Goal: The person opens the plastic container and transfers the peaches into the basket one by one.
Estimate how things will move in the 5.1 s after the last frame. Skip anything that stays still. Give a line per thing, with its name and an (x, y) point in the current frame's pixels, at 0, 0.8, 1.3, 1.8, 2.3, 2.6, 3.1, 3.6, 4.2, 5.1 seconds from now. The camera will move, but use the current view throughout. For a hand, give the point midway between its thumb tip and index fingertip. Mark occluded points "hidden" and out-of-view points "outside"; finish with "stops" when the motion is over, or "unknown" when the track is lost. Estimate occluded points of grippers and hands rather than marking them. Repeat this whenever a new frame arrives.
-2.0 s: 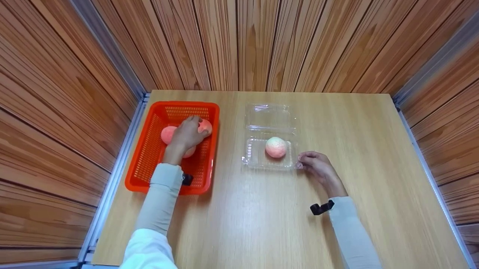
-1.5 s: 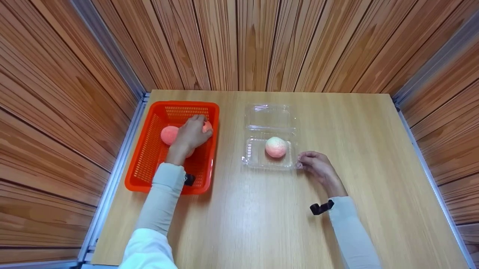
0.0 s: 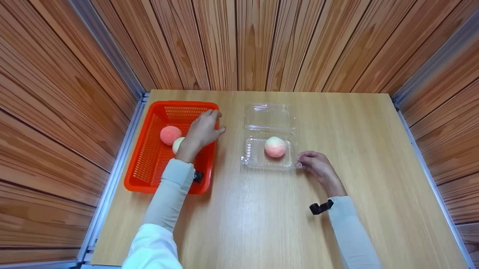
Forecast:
left hand: (227, 123) (238, 122) (245, 122) (251, 123) (259, 124) (263, 125) (269, 128) (273, 133) (276, 136) (276, 138)

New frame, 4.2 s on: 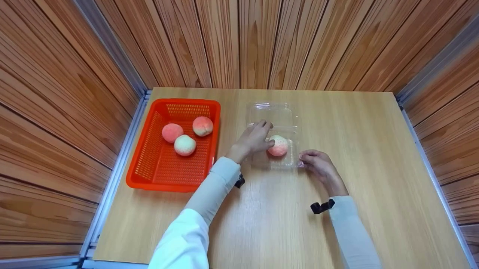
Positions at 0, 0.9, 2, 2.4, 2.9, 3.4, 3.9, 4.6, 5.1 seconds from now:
left hand: (277, 135) (278, 136) (284, 143) (286, 143) (287, 145) (286, 149) stops

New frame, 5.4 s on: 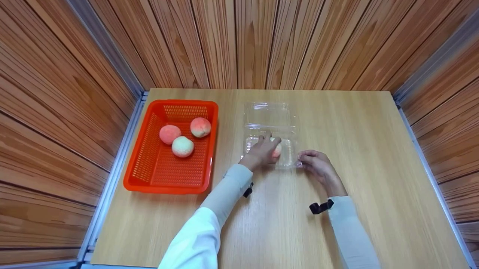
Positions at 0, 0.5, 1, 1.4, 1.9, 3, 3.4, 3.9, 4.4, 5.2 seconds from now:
pink and cream peach: (272, 148) (272, 148) (271, 147) (271, 146) (271, 144) (271, 142) (271, 140) (271, 139) (270, 136) (268, 132)
left hand: (282, 150) (283, 150) (282, 150) (282, 148) (282, 148) (282, 145) (281, 144) (281, 142) (281, 140) (279, 135)

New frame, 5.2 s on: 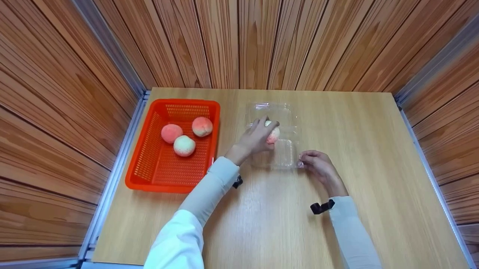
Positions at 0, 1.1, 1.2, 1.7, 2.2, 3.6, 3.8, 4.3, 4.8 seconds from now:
pink and cream peach: (269, 132) (262, 125) (261, 124) (257, 121) (252, 118) (241, 112) (239, 112) (235, 111) (230, 109)
left hand: (281, 135) (273, 127) (272, 127) (269, 125) (264, 120) (252, 114) (250, 114) (245, 113) (241, 112)

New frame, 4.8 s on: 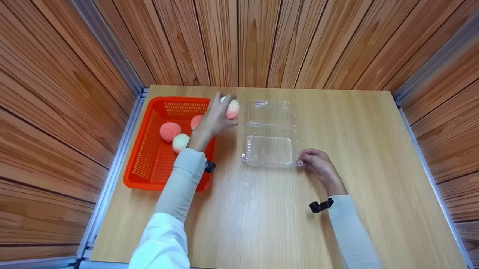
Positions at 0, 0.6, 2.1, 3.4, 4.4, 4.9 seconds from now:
pink and cream peach: (229, 108) (223, 107) (209, 106) (197, 113) (196, 124) (197, 127)
left hand: (241, 110) (234, 109) (220, 107) (209, 113) (208, 124) (208, 128)

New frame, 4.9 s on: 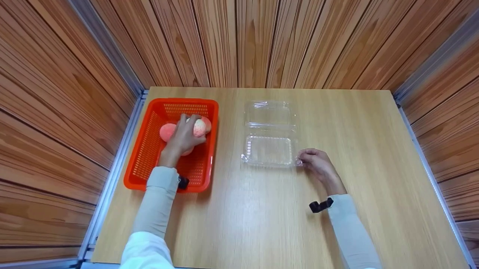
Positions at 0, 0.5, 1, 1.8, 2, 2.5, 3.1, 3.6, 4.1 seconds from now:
pink and cream peach: (196, 128) (197, 131) (197, 132) (200, 134) (200, 134) (200, 134) (200, 137) stops

